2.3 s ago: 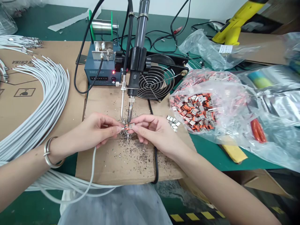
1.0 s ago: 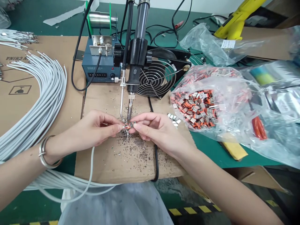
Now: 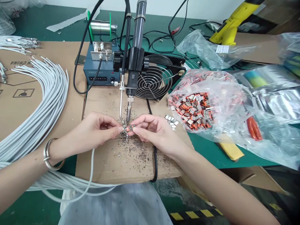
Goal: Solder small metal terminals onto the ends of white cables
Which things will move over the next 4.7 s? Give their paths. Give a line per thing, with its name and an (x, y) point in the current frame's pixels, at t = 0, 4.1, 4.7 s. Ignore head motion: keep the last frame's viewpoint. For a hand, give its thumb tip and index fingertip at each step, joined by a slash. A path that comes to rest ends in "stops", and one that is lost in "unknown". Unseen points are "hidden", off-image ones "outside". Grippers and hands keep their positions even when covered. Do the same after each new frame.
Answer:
left hand: (126, 130)/(124, 134) outside outside
right hand: (131, 129)/(131, 126) outside outside

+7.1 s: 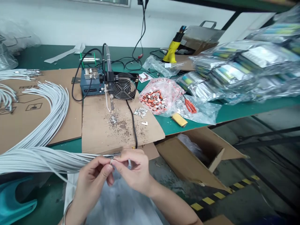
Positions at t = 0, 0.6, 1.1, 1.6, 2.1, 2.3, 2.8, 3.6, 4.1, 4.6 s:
white cable: (69, 182) (98, 175) (94, 145) (96, 142) (96, 141) (96, 141) (96, 138) stops
small metal and orange terminal: hidden hidden (121, 119) (116, 116) stops
left hand: (111, 163)/(113, 167) (106, 153)/(105, 155) (111, 116)/(111, 119) (112, 117)/(114, 120) (112, 116)/(114, 119) (112, 116)/(115, 118) (113, 115)/(115, 118) (113, 116)/(115, 118) stops
right hand: (114, 161)/(116, 168) (146, 99)/(148, 100) (122, 120)/(118, 122) (115, 117)/(115, 116) (115, 113)/(116, 114) stops

